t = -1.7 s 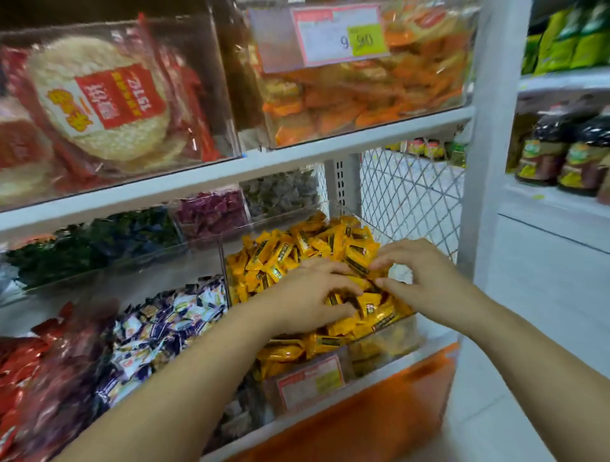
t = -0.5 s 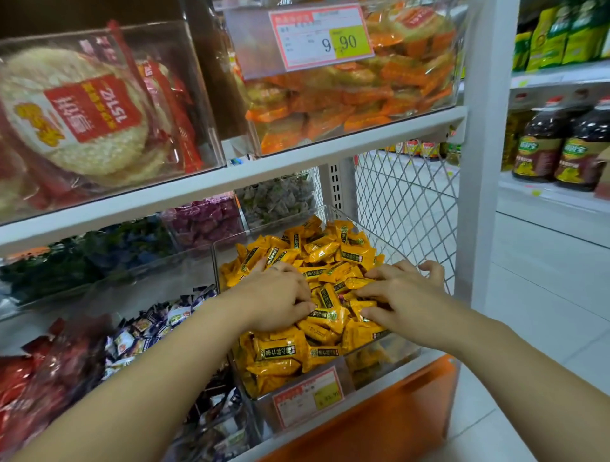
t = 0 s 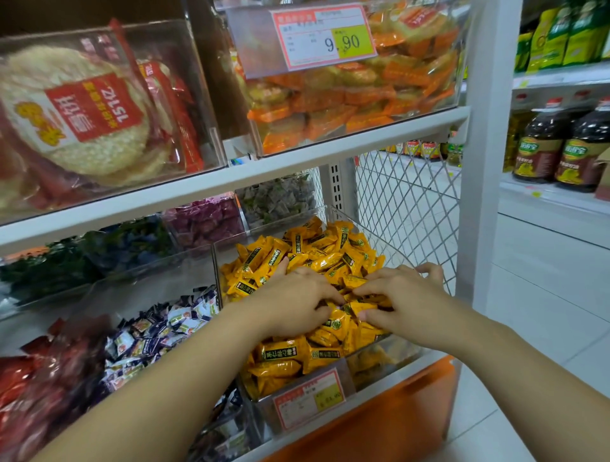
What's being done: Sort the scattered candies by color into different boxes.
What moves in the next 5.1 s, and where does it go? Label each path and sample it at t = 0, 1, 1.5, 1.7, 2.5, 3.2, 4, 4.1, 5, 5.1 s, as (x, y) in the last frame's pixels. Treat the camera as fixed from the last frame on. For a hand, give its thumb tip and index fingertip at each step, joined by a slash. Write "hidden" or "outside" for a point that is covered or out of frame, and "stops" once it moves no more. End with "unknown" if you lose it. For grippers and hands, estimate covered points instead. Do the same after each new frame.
purple and white wrapped candy: hidden (333, 306) (331, 303) (331, 305) (330, 296) (167, 306) hidden hidden hidden hidden
left hand: (332, 305)/(346, 299) (333, 307)/(345, 284) (340, 317)/(343, 295) (337, 317)/(345, 299) (338, 309)/(336, 296) (189, 312)/(185, 296) (367, 302)/(377, 277) (374, 314)/(383, 286) (358, 281)/(373, 274) (352, 288)/(367, 280)
right hand: (349, 310)/(343, 284) (352, 326)/(347, 284) (352, 326)/(347, 285) (353, 327)/(347, 285) (352, 326)/(347, 286) (321, 322)/(314, 307) (395, 282)/(382, 273) (399, 283)/(384, 273) (386, 279)/(373, 270) (386, 279)/(373, 270)

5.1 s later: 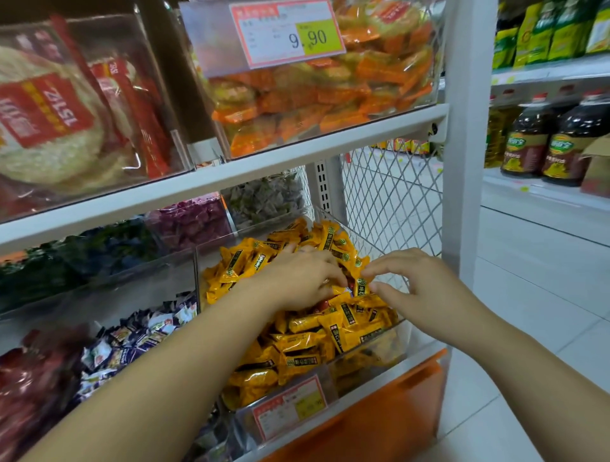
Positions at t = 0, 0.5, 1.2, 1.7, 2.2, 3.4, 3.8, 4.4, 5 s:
red wrapped candy: (323, 305) (323, 305) (323, 305) (326, 297) (329, 289) hidden hidden hidden hidden
left hand: (336, 290)/(352, 281) (298, 295)/(301, 298) (333, 278)/(341, 273) (328, 295)/(350, 274) (329, 292)/(344, 271) outside (141, 305)/(159, 288) (347, 280)/(357, 277) (341, 299)/(358, 286)
right hand: (368, 281)/(355, 272) (369, 282)/(356, 273) (366, 282)/(352, 274) (365, 280)/(352, 272) (367, 282)/(354, 273) (178, 355)/(166, 349) (250, 309)/(235, 306) (390, 263)/(380, 255) (375, 279)/(364, 268)

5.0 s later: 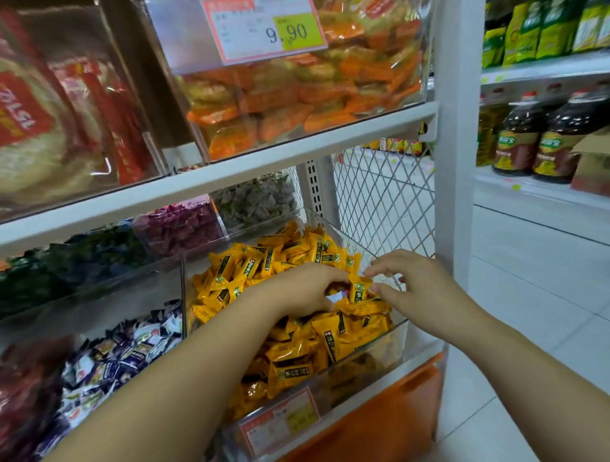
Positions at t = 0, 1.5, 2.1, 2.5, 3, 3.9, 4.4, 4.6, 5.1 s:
purple and white wrapped candy: (335, 296) (285, 286) (16, 390) hidden hidden hidden hidden hidden hidden
red wrapped candy: hidden (298, 267) (86, 353) hidden hidden hidden hidden hidden hidden
left hand: (335, 304)/(352, 290) (301, 278)/(304, 261) (30, 393)/(43, 369) outside (26, 374)/(43, 364) (365, 341)/(384, 333) (309, 313)/(326, 306) (328, 302)/(340, 295) (359, 338)/(377, 325)
right hand: (368, 284)/(358, 273) (300, 270)/(286, 244) (93, 359)/(82, 356) outside (110, 364)/(82, 349) (395, 298)/(381, 299) (401, 302)/(383, 299) (398, 291)/(383, 291) (405, 287)/(388, 284)

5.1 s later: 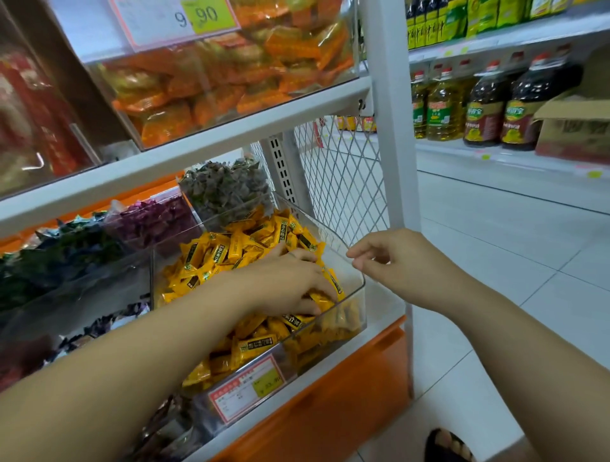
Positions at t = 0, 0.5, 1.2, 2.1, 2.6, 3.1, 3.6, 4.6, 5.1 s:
left hand: (321, 308)/(339, 295) (279, 302)/(297, 295) (290, 259)/(298, 238) (202, 270)/(214, 255) (253, 237)/(264, 218) (296, 266)/(285, 281) (290, 237)/(297, 232) unknown
right hand: (355, 256)/(340, 255) (353, 263)/(338, 259) (316, 229)/(304, 224) (260, 261)/(264, 252) (296, 228)/(285, 224) (310, 246)/(300, 237) (292, 261)/(294, 265) (290, 268)/(286, 252) (287, 269)/(287, 253)

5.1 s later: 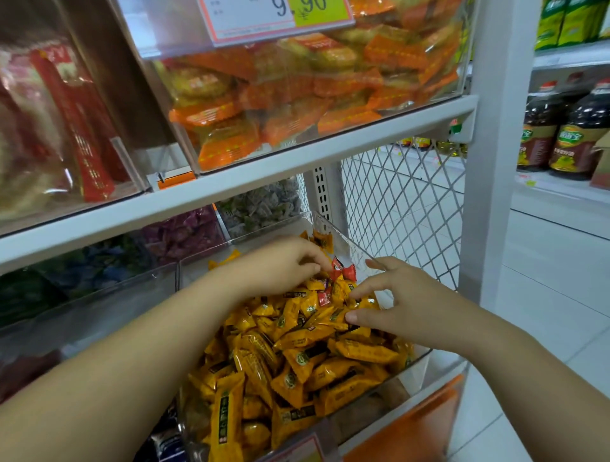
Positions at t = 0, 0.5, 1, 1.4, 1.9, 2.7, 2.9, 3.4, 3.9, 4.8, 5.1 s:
purple and white wrapped candy: hidden (316, 284) (324, 272) (330, 262) (333, 262) (335, 259) (299, 250) hidden hidden hidden hidden
left hand: (327, 269)/(339, 270) (311, 285)/(330, 275) (321, 241)/(322, 238) (334, 267)/(332, 262) (335, 265)/(341, 259) (331, 245)/(331, 246) (290, 243)/(291, 240) (90, 340)/(101, 330) (236, 284)/(252, 271) (334, 287)/(345, 272) (340, 263)/(337, 257)
right hand: (340, 317)/(336, 293) (343, 320)/(338, 296) (346, 312)/(342, 289) (354, 296)/(349, 277) (355, 296)/(350, 277) (342, 282)/(340, 267) (312, 281)/(305, 265) (210, 344)/(203, 329) (328, 290)/(321, 285) (375, 274)/(369, 271) (370, 272)/(366, 269)

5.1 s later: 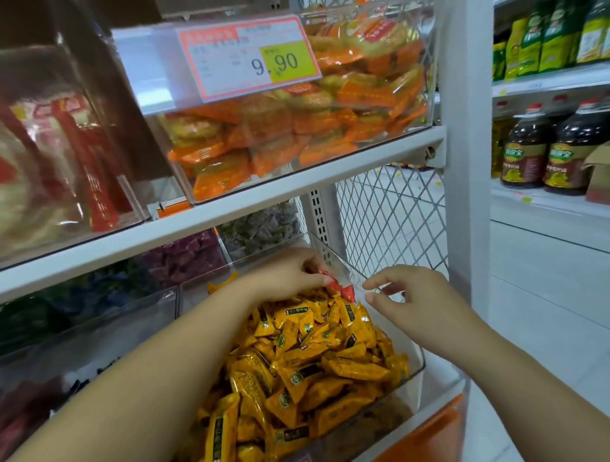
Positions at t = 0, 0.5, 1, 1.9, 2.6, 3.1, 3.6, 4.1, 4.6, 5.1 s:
red wrapped candy: (340, 289) (353, 302) (352, 309) (85, 361) hidden hidden hidden hidden hidden hidden
left hand: (335, 283)/(332, 277) (360, 313)/(361, 303) (358, 317)/(360, 304) (109, 369)/(100, 345) outside/(14, 378) (247, 321)/(252, 302) (250, 314)/(258, 294) (299, 332)/(312, 335) (298, 308)/(308, 315) (310, 309)/(329, 305)
right hand: (361, 290)/(357, 287) (361, 293)/(355, 289) (364, 293)/(357, 287) (168, 386)/(165, 376) (157, 406)/(151, 393) (332, 318)/(318, 314) (322, 290)/(301, 291) (335, 323)/(327, 334) (350, 329)/(324, 328) (350, 321)/(332, 309)

